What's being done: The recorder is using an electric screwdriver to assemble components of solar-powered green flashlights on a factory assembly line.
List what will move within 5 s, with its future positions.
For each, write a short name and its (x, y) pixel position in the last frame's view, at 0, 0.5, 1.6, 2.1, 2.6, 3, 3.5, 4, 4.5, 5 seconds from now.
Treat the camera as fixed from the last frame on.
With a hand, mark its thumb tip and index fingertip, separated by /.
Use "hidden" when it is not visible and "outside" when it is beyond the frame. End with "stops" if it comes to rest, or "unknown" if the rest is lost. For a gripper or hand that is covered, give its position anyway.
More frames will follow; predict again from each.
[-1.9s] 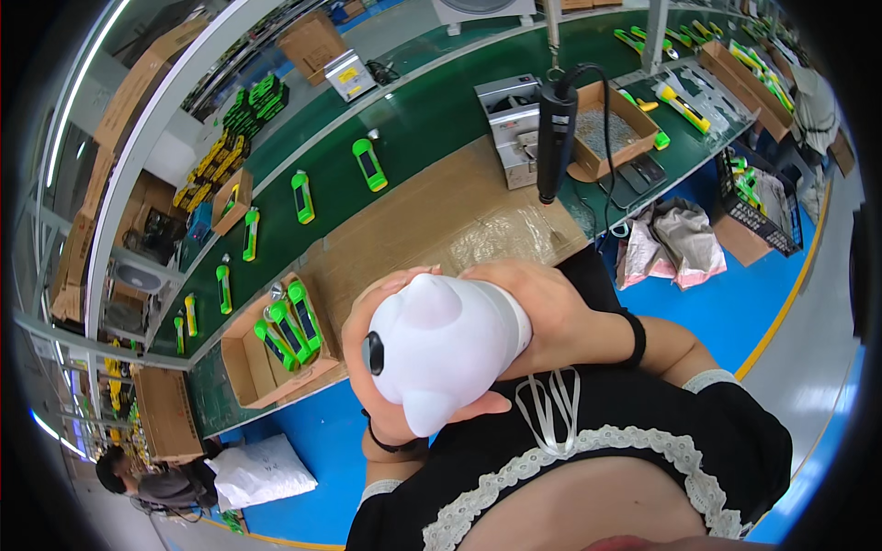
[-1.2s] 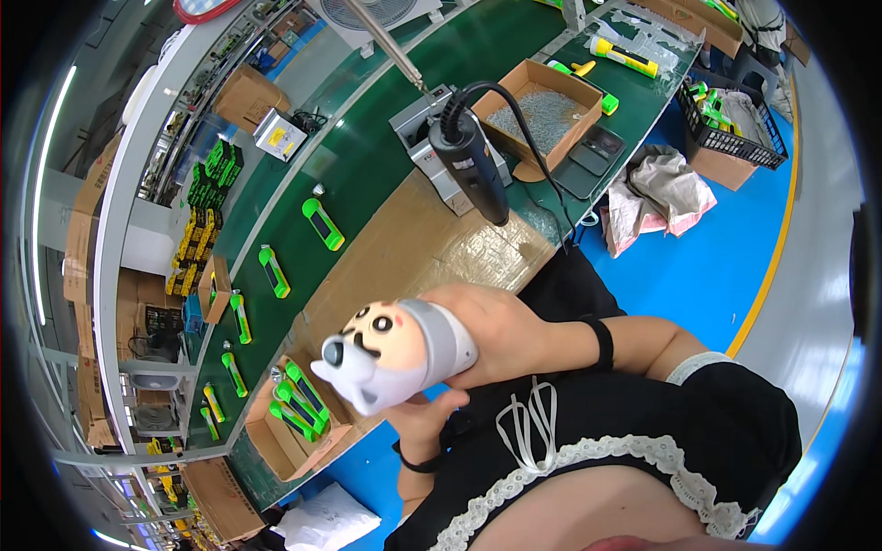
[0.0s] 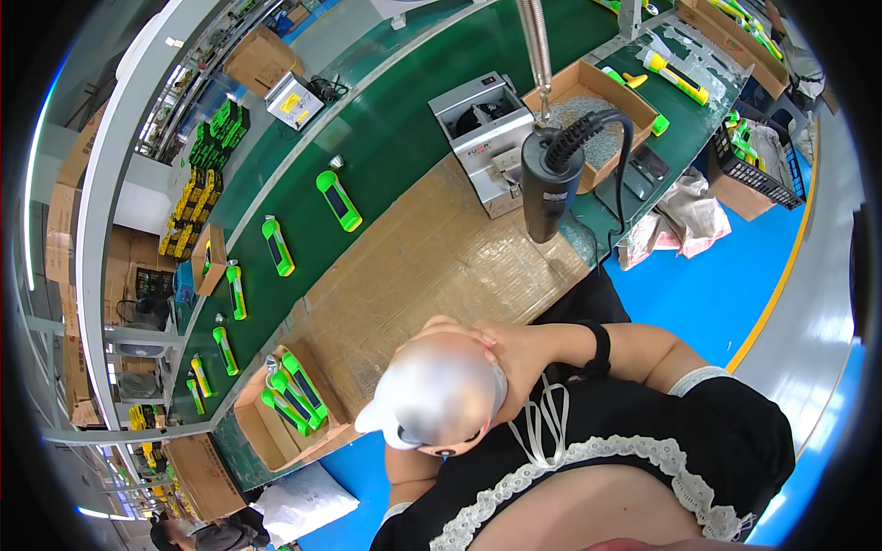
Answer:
white cartoon-character water bottle: (436, 393) (420, 344) (81, 114) hidden hidden hidden hidden hidden hidden hidden
black electric screwdriver: (549, 182) (549, 182) (549, 182) (549, 182) (549, 182) (565, 193) (550, 189) (566, 106) (514, 103) (539, 194)
green solar flashlight: (338, 201) (338, 201) (338, 201) (338, 201) (336, 193) (298, 226) (344, 244) (392, 286) (410, 287) (458, 299)
green solar flashlight: (277, 247) (277, 247) (277, 247) (277, 247) (277, 247) (281, 227) (314, 266) (351, 301) (358, 306) (358, 306)
left hand: (490, 441)/(467, 351) (472, 382)/(414, 303) unknown
right hand: (493, 429)/(448, 382) (462, 386)/(416, 310) (477, 299)/(477, 296) (545, 306)/(548, 302) (543, 251)/(572, 200) (557, 256)/(589, 194) (543, 204)/(565, 167) (542, 109)/(543, 67) (507, 114)/(505, 79) (543, 180)/(540, 131)

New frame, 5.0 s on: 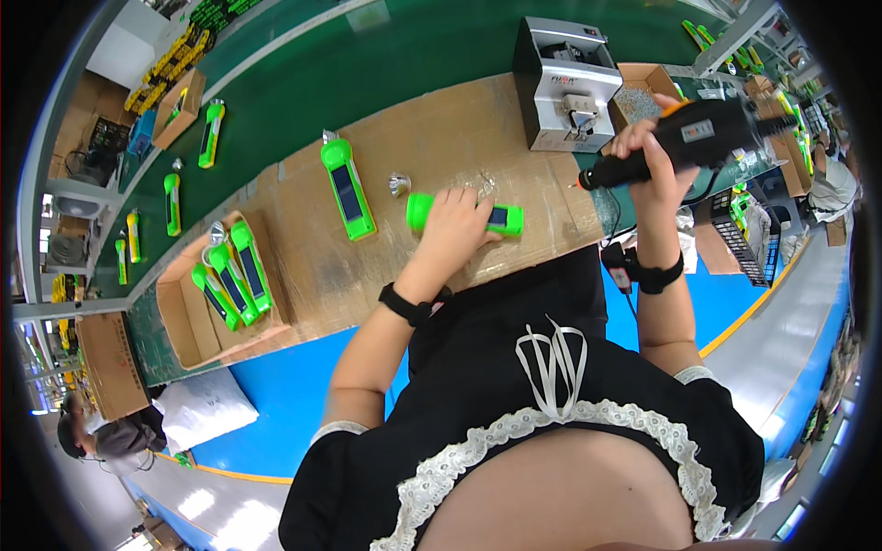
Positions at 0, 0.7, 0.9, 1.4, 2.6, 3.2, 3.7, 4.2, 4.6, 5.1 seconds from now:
black electric screwdriver: (678, 142) (640, 186) (632, 185) (612, 179) (658, 124) (645, 172) (635, 164) (627, 160) (584, 144) (674, 123)
green solar flashlight: (464, 216) (488, 231) (488, 232) (485, 232) (485, 226) (488, 230) (488, 227) (489, 229) (484, 225) (485, 221)
left hand: (493, 241)/(494, 207) (530, 237)/(506, 213) (531, 237)/(508, 213) (530, 237)/(511, 206) (537, 222)/(525, 197) (541, 221)/(533, 200) (539, 220)/(533, 199) (540, 221)/(531, 200) (537, 219)/(521, 195) (537, 217)/(528, 191)
right hand: (645, 135)/(653, 96) (596, 184)/(615, 144) (588, 186)/(606, 146) (557, 191)/(573, 157) (617, 115)/(620, 81) (592, 160)/(605, 122) (585, 155)/(596, 117) (577, 155)/(586, 119) (531, 158)/(539, 130) (629, 101)/(652, 78)

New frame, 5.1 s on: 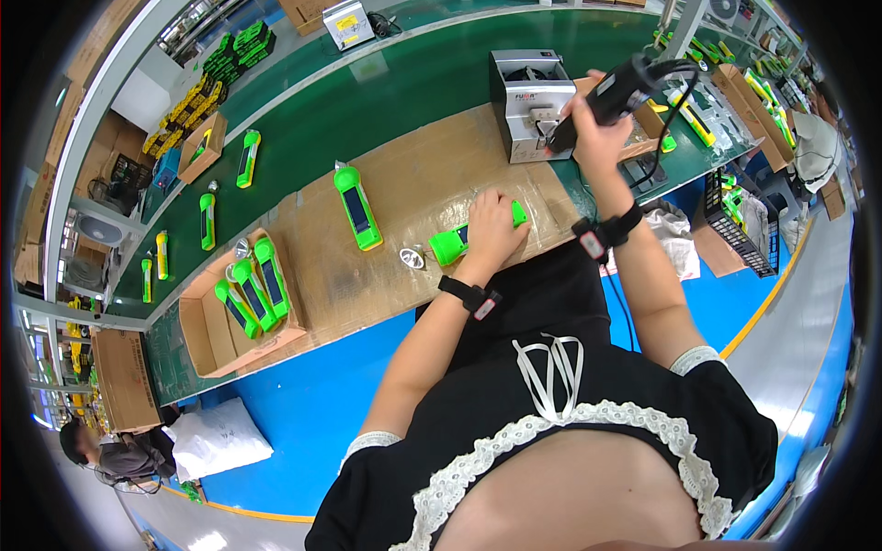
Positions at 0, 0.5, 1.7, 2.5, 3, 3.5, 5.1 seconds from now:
black electric screwdriver: (606, 102) (587, 69) (535, 174) (526, 166) (606, 75) (573, 98) (471, 157)
green solar flashlight: (478, 231) (471, 236) (461, 236) (469, 234) (482, 230) (481, 232) (472, 235)
left hand: (524, 223)/(513, 201) (467, 257)/(448, 230) (483, 243)/(462, 220) (471, 251)/(459, 220) (460, 259)/(458, 224) (480, 251)/(461, 223) (475, 252)/(457, 221)
right hand: (573, 99)/(590, 75) (561, 67)/(568, 49) (496, 192)/(499, 154) (488, 183)/(491, 150) (578, 67)/(595, 46) (547, 99)/(547, 74) (446, 190)/(440, 157)

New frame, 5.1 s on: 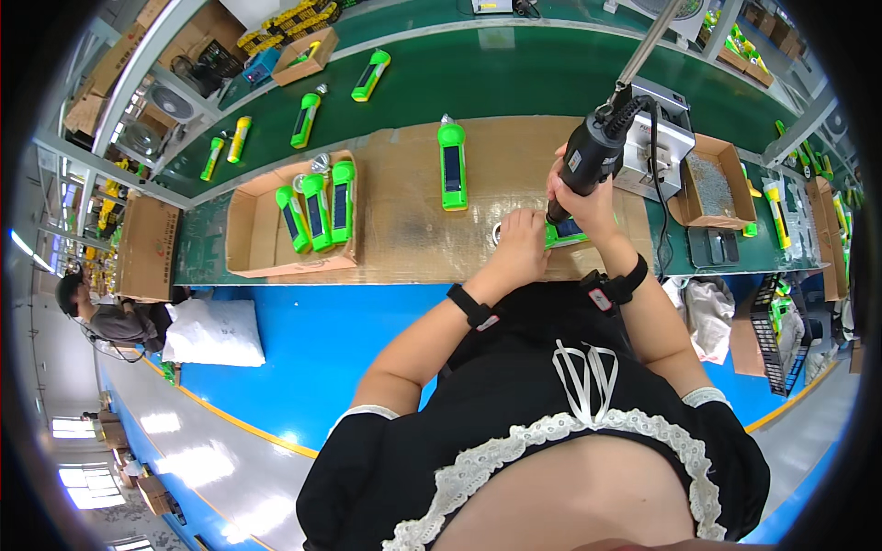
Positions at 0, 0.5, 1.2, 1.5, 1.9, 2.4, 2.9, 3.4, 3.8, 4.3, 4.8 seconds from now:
black electric screwdriver: (586, 161) (728, 205) (722, 139) (705, 125) (723, 153) (703, 150) (719, 150) (685, 162) (720, 177) (721, 154) (694, 132)
green solar flashlight: (558, 233) (570, 118) (583, 80) stops
green solar flashlight: (452, 165) (452, 165) (468, 200) (515, 235) (543, 237) (545, 238) (545, 235) (545, 233) (549, 229) stops
left hand: (546, 249)/(543, 213) (573, 145)/(538, 112) (472, 224)/(473, 195) (533, 263)/(528, 226) (578, 256)/(565, 227) (579, 253)/(566, 227) (580, 249)/(566, 220) (579, 245)/(571, 221) (588, 241)/(584, 215) (589, 245)/(586, 219) (581, 241)/(578, 213)
right hand: (551, 181)/(557, 148) (703, 188)/(722, 173) (699, 127)/(720, 119) (680, 120)/(693, 109) (701, 136)/(723, 125) (678, 144)/(688, 128) (699, 132)/(720, 120) (660, 155)/(673, 137) (696, 161)/(711, 143) (696, 138)/(717, 124) (667, 130)/(674, 114)

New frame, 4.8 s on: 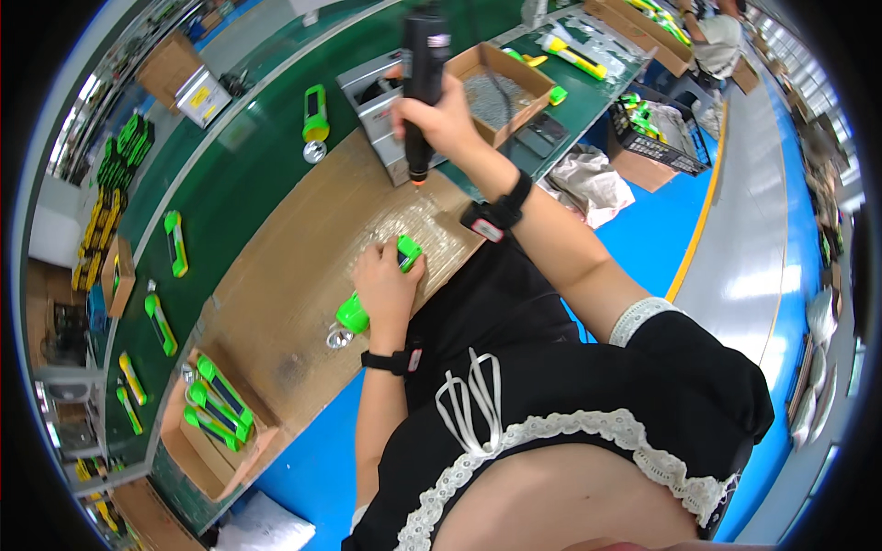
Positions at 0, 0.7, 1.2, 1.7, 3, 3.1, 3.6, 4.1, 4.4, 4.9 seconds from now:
black electric screwdriver: (422, 80) (461, 166) (467, 167) (467, 167) (418, 144) (414, 142) (448, 116) (451, 45) (430, 54) (439, 103)
green solar flashlight: (380, 284) (385, 280) (385, 278) (397, 273) (377, 239) (373, 236) (387, 242) (381, 276) stops
left hand: (417, 257)/(394, 239) (424, 258)/(400, 237) (427, 257)/(401, 235) (438, 257)/(412, 246) (426, 226)/(407, 217) (424, 222)/(404, 211) (432, 229)/(409, 219) (427, 248)/(403, 230) (428, 250)/(405, 233) (425, 251)/(400, 228)
right hand: (393, 106)/(392, 82) (426, 192)/(420, 148) (431, 196)/(425, 150) (433, 193)/(436, 161) (400, 149)/(396, 118) (394, 153)/(390, 118) (429, 106)/(431, 73) (415, 55)/(430, 24) (401, 77)/(410, 55) (409, 125)/(407, 91)

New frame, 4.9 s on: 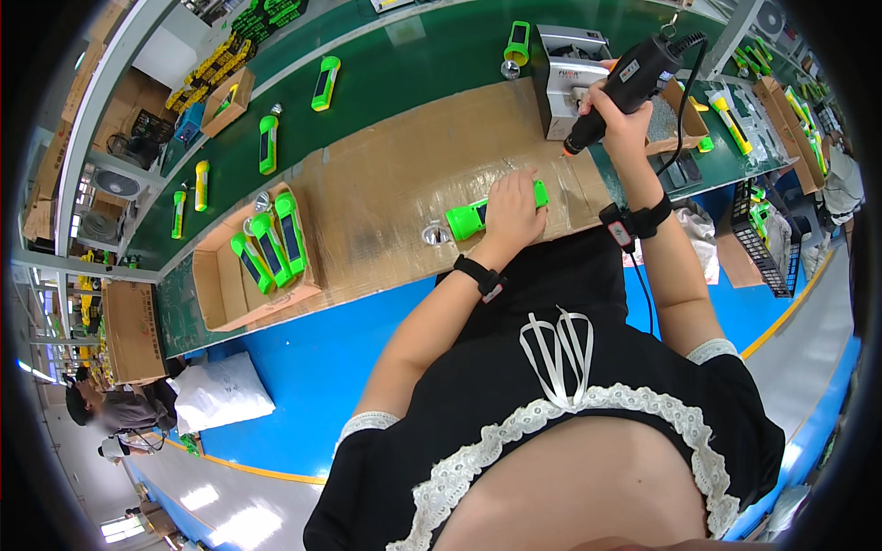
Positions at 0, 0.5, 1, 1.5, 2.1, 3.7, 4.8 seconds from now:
black electric screwdriver: (623, 88) (601, 111) (583, 118) (584, 116) (577, 115) (674, 142) (628, 90)
green solar flashlight: (496, 208) (498, 208) (499, 204) (491, 205) (495, 207) (488, 216) (510, 162)
left hand: (544, 205)/(535, 173) (544, 203)/(533, 171) (544, 198)/(529, 161) (538, 198)/(522, 167) (542, 198)/(530, 168) (476, 236)/(472, 204) (505, 182)/(494, 147)
right hand: (593, 90)/(601, 64) (561, 121)/(570, 90) (550, 130)/(557, 106) (547, 128)/(555, 98) (540, 132)/(544, 103) (709, 142)/(701, 135) (590, 95)/(602, 63)

